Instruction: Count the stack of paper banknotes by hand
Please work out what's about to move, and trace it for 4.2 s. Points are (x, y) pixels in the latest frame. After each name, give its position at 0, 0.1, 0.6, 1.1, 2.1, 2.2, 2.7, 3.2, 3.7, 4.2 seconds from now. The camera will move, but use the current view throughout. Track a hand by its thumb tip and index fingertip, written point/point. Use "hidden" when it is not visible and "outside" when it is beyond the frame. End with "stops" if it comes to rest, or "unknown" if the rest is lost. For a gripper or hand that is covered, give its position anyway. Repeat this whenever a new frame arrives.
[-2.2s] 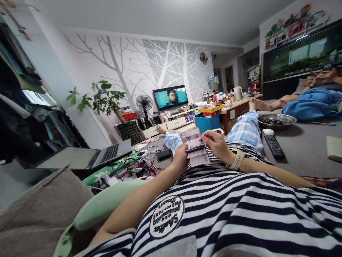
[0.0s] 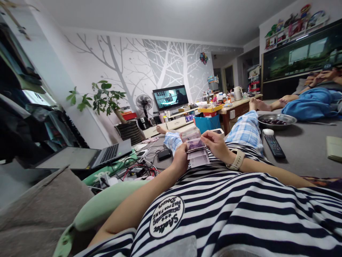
right hand: (200, 137)/(202, 142) (200, 137)/(202, 142) (200, 137)/(202, 142) (198, 140)/(201, 145) (200, 138)/(205, 142) (200, 137)/(204, 142) (199, 139)/(203, 144) (199, 140)/(202, 144) (198, 141)/(201, 151) (198, 139)/(205, 140)

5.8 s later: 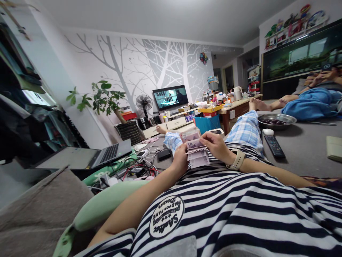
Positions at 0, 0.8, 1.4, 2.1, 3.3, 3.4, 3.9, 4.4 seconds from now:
right hand: (200, 139)/(202, 143) (200, 139)/(202, 144) (198, 140)/(206, 145) (199, 138)/(205, 144) (199, 139)/(201, 143) (199, 140)/(201, 144) (199, 142)/(203, 149) (199, 147)/(207, 152)

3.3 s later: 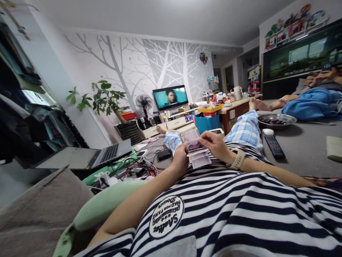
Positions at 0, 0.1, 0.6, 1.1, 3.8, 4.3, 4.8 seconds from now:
right hand: (199, 139)/(201, 143) (199, 139)/(201, 144) (199, 142)/(203, 149) (199, 146)/(207, 151) (200, 143)/(202, 141) (200, 139)/(207, 143) (201, 139)/(207, 142)

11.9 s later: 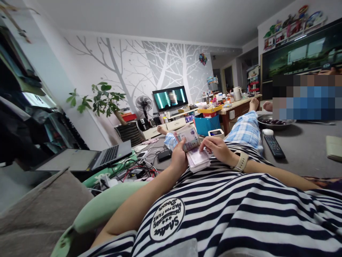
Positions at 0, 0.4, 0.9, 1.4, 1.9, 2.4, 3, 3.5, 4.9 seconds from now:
left hand: (186, 137)/(188, 134) (187, 138)/(191, 136) (192, 141)/(194, 139) (195, 143)/(194, 141) (193, 141)/(195, 141) (189, 141)/(191, 140) (188, 140)/(190, 141) (188, 140)/(190, 139) (193, 142)/(193, 145)
right hand: (202, 141)/(202, 150) (194, 152)/(194, 137) (193, 155)/(201, 140) (197, 141)/(204, 139) (200, 141)/(207, 143) (201, 143)/(204, 144) (200, 145)/(199, 149) (202, 143)/(202, 152) (201, 142)/(204, 145)

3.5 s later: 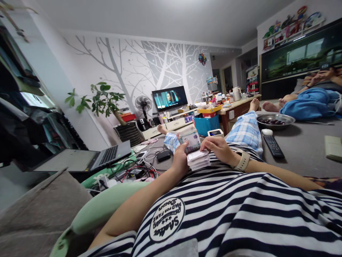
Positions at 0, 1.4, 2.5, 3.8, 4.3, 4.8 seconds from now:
left hand: (189, 140)/(190, 139) (193, 141)/(193, 145) (190, 141)/(192, 141) (194, 141)/(195, 141) (196, 141)/(197, 138) unknown

